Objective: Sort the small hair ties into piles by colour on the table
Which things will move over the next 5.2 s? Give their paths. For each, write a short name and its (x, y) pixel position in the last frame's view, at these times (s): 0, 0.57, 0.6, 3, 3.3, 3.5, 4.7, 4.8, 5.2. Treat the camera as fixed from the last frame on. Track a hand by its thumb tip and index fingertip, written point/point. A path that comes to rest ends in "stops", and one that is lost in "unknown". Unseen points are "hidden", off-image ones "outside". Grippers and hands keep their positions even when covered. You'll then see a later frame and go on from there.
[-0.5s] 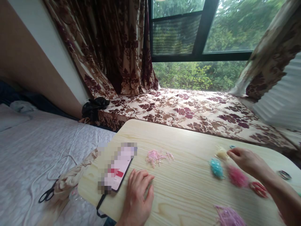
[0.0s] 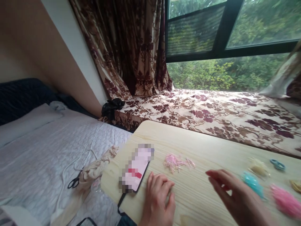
right hand: (211, 175)/(207, 174) (182, 166)/(182, 173) (182, 166)/(183, 173) unknown

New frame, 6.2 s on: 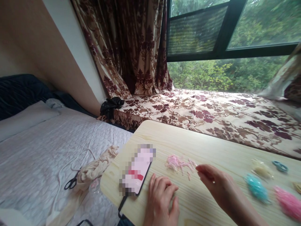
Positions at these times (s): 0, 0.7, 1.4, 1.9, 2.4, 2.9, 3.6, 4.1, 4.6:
small pale yellow hair tie: (197, 169) (283, 170) hidden hidden hidden hidden hidden hidden hidden
small pink hair tie: (189, 176) (189, 176) (189, 176) (189, 176) (190, 176) (191, 176) (190, 174) (201, 185) outside
right hand: (200, 171)/(196, 173) (287, 170)/(281, 174) (282, 166)/(285, 170) (194, 184)/(186, 178) (189, 178)/(181, 179) (199, 183)/(187, 174) (193, 176)/(189, 176) (202, 184)/(204, 195) outside

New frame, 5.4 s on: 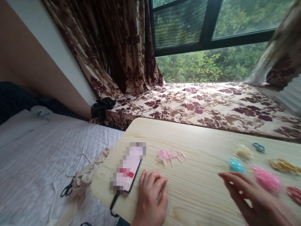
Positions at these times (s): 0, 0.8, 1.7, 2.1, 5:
small purple hair tie: hidden (181, 155) (183, 161) (183, 161) hidden
right hand: (226, 184)/(219, 178) (195, 163)/(183, 155) (189, 155)/(179, 154) (192, 154)/(185, 154) unknown

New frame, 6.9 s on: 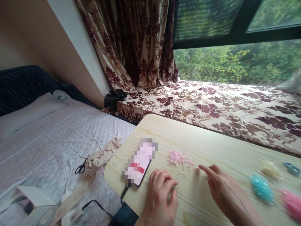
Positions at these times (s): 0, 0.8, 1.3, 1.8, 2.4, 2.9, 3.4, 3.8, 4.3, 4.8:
small pink hair tie: (194, 167) (195, 172) (206, 184) (208, 181) (207, 178) (223, 187) outside outside hidden hidden
right hand: (208, 176)/(196, 168) (197, 170)/(198, 178) (208, 181)/(211, 192) (218, 190)/(213, 191) (213, 179)/(212, 188) (226, 186)/(226, 197) outside outside outside (207, 196)/(194, 184)

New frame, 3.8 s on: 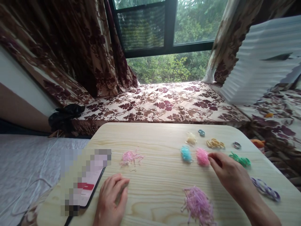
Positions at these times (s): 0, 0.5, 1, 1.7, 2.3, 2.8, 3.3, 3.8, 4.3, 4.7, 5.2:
small pale yellow hair tie: (133, 170) (133, 170) (133, 170) (133, 170) (141, 176) (205, 198) (206, 195) (199, 194) (201, 144) (194, 134) hidden
right hand: (210, 158)/(208, 160) (212, 171)/(208, 163) (148, 178)/(143, 173) (133, 170)/(136, 172) (138, 176)/(143, 185) (200, 200)/(205, 205) (204, 197)/(204, 198) (197, 192)/(198, 198) (201, 143)/(200, 147) (195, 133)/(196, 140) (175, 156)/(171, 155)

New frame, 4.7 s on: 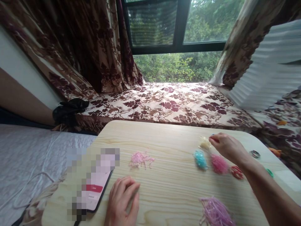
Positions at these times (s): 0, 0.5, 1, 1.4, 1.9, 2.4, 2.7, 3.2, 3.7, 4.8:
right hand: (211, 138)/(210, 145) (192, 162)/(186, 160) (160, 160)/(152, 158) (161, 164)/(155, 163) (158, 163)/(151, 159) (160, 164)/(153, 162) (163, 169)/(155, 163) (156, 162)/(150, 160) (154, 160)/(150, 160) (156, 161)/(160, 170)

